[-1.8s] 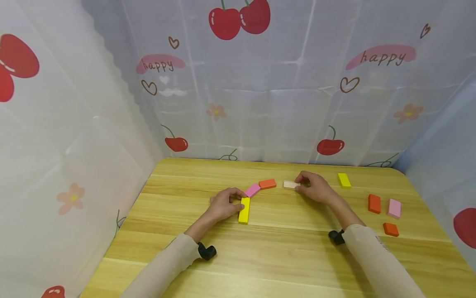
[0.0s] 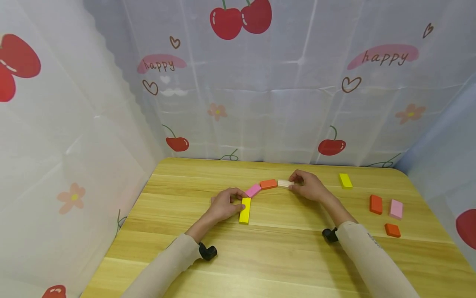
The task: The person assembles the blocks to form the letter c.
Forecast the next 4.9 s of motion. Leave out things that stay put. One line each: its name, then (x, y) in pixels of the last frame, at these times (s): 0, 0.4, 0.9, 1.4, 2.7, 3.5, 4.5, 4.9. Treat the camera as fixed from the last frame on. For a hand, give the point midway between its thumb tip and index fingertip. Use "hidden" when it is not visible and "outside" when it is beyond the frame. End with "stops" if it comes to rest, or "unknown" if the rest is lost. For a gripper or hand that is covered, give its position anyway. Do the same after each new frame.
yellow block: (345, 180) (345, 180) (345, 180) (345, 180) (344, 180) (338, 185) (331, 193) (327, 196)
right hand: (292, 184) (292, 184) (301, 181) (334, 177) (349, 178) (344, 184) (336, 194) (333, 196)

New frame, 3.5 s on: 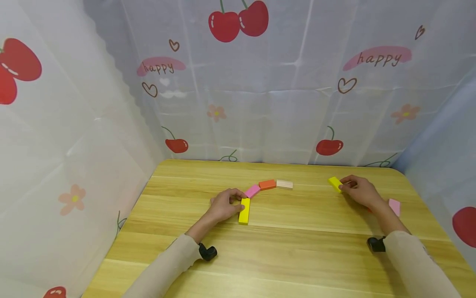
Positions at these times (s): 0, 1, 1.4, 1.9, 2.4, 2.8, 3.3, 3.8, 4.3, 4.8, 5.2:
yellow block: (336, 185) (329, 193) (326, 195) (323, 199) (320, 204) (317, 207) (313, 212) (307, 218) (301, 222) (296, 225) (291, 228)
right hand: (342, 184) (335, 193) (332, 196) (329, 200) (326, 205) (323, 209) (319, 213) (312, 219) (306, 223) (301, 226) (297, 229)

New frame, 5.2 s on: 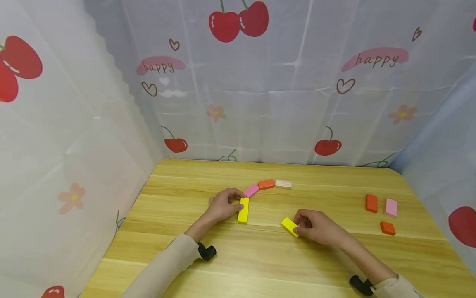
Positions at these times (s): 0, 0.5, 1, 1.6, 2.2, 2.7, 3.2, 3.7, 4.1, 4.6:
yellow block: (290, 227) (284, 230) (278, 234) (270, 236) (262, 238) (256, 238) (252, 238) (249, 236) stops
right hand: (296, 228) (290, 231) (283, 234) (274, 236) (266, 237) (259, 237) (256, 237) (253, 235) stops

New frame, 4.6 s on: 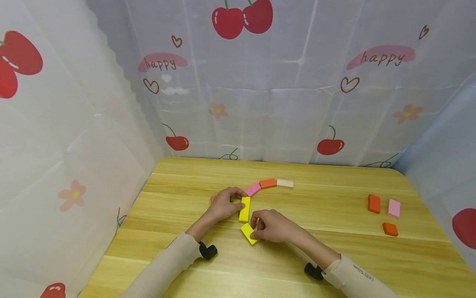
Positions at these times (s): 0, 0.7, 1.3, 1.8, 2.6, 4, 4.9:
right hand: (254, 233) (253, 235) (254, 238) (270, 232) (340, 206) (379, 200) (376, 202)

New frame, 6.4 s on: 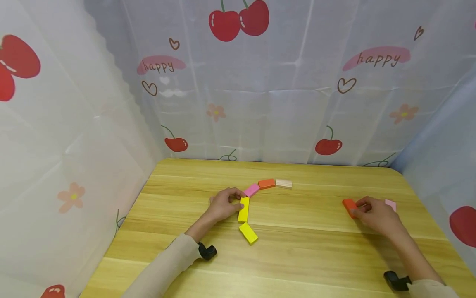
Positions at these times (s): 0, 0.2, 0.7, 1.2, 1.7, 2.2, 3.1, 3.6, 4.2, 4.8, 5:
orange-red block: (350, 207) (347, 208) (341, 212) (334, 215) (329, 219) (324, 221) (313, 226) (308, 228) (301, 231) (295, 235) (292, 236)
right hand: (357, 208) (354, 210) (346, 213) (339, 218) (333, 221) (328, 223) (317, 228) (312, 231) (306, 235) (299, 238) (297, 239)

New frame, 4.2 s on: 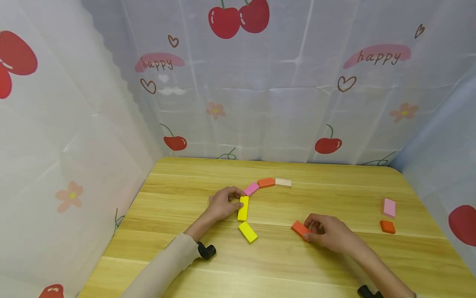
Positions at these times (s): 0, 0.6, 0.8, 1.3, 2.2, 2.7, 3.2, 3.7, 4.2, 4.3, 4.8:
orange-red block: (301, 230) (295, 234) (292, 235) (286, 239) (278, 243) (273, 244) (270, 244) (268, 244) stops
right hand: (305, 234) (299, 237) (297, 238) (291, 240) (281, 244) (276, 245) (273, 245) stops

